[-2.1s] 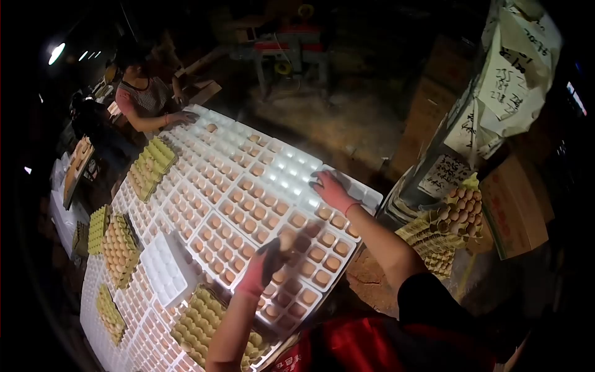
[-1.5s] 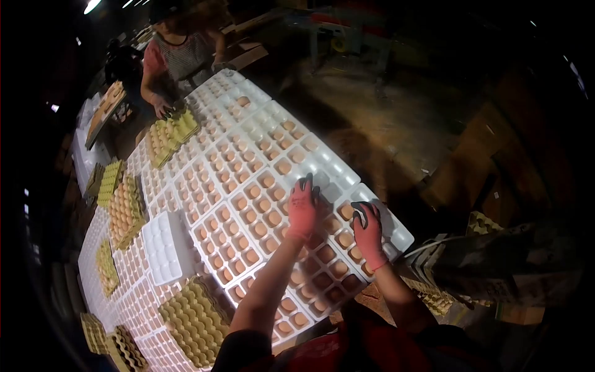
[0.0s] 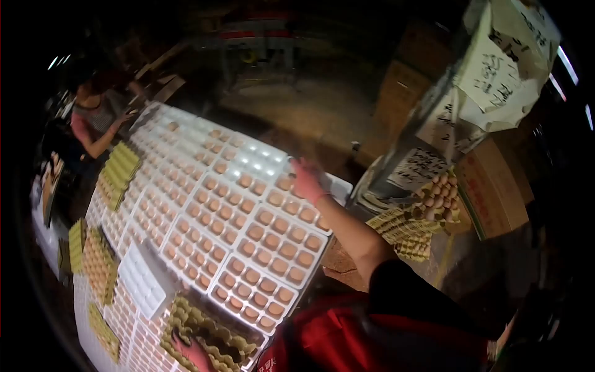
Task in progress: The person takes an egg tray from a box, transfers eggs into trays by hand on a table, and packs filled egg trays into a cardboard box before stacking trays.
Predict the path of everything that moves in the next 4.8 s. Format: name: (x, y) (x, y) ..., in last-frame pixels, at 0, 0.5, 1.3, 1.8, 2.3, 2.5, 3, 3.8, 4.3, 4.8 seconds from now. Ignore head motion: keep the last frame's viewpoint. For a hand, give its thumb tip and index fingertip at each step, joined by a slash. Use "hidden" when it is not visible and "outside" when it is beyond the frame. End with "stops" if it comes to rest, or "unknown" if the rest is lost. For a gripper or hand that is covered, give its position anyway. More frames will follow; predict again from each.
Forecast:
pulp tray of brown eggs: hidden hidden (363, 355) (363, 355) (363, 355) (363, 355) (363, 355) (353, 347) stops
stack of empty yellow-green pulp trays: (209, 339) (184, 331) stops
left hand: (187, 337)/(172, 329) (179, 331)/(162, 325) (359, 328)/(373, 313) (409, 346)/(416, 345) outside outside (381, 371)/(379, 369) (366, 341)/(368, 340) (355, 347)/(361, 345) (361, 340)/(359, 338)
right hand: (290, 180)/(290, 165) (287, 257)/(285, 245) (390, 339)/(393, 334) outside outside outside outside (346, 356)/(340, 359) stops

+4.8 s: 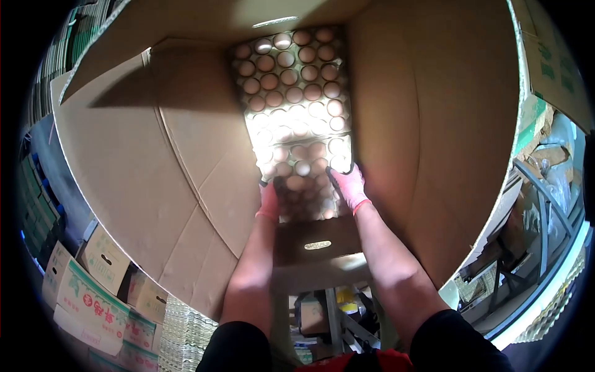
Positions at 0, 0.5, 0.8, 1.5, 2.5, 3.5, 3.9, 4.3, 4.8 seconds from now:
pulp tray of brown eggs: (305, 179) (292, 141) (291, 114) (308, 160) outside outside outside stops
left hand: (275, 176)/(276, 174) (258, 143)/(241, 142) (248, 91)/(237, 91) (235, 128)/(245, 119) unknown
right hand: (329, 170)/(346, 161) (324, 121)/(339, 112) (323, 73)/(344, 69) (362, 92)/(353, 85) unknown

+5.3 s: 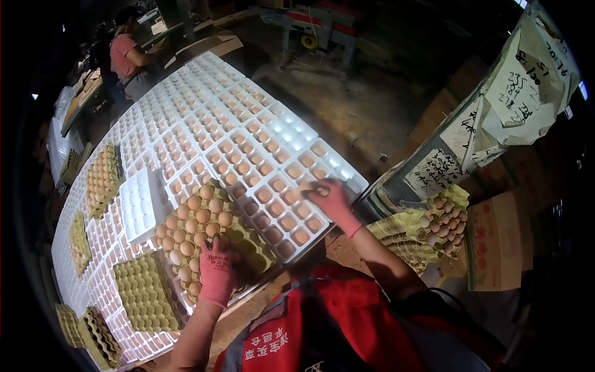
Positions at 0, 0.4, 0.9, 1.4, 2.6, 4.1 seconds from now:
left hand: (230, 265)/(232, 258) (245, 254)/(239, 239) (339, 194)/(339, 182) (309, 148)/(302, 129) (212, 235)/(205, 227) (300, 139)/(302, 128)
right hand: (306, 196)/(310, 184) (339, 179)/(347, 162) (353, 182)/(358, 165) (334, 165)/(335, 153) (206, 182)/(199, 172) (318, 138)/(320, 127)

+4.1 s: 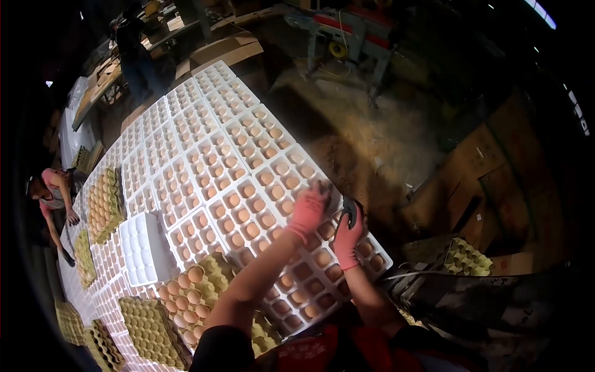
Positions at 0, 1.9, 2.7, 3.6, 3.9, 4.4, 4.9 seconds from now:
pulp tray of brown eggs: (209, 307) (216, 308) (283, 364) (488, 291) (468, 278) (474, 304) hidden
stack of empty yellow-green pulp trays: (153, 332) (153, 332) (153, 332) (153, 332) (153, 332) (153, 332) (147, 343)
left hand: (322, 206)/(325, 191) (187, 316)/(191, 305) (267, 358)/(275, 340) (484, 283)/(485, 281) (442, 269)/(442, 264) (373, 360)/(369, 346) (189, 361)/(166, 356)
right hand: (345, 214)/(349, 199) (240, 312)/(255, 301) outside (499, 305)/(496, 298) (488, 300)/(487, 292) (516, 301)/(526, 291) outside

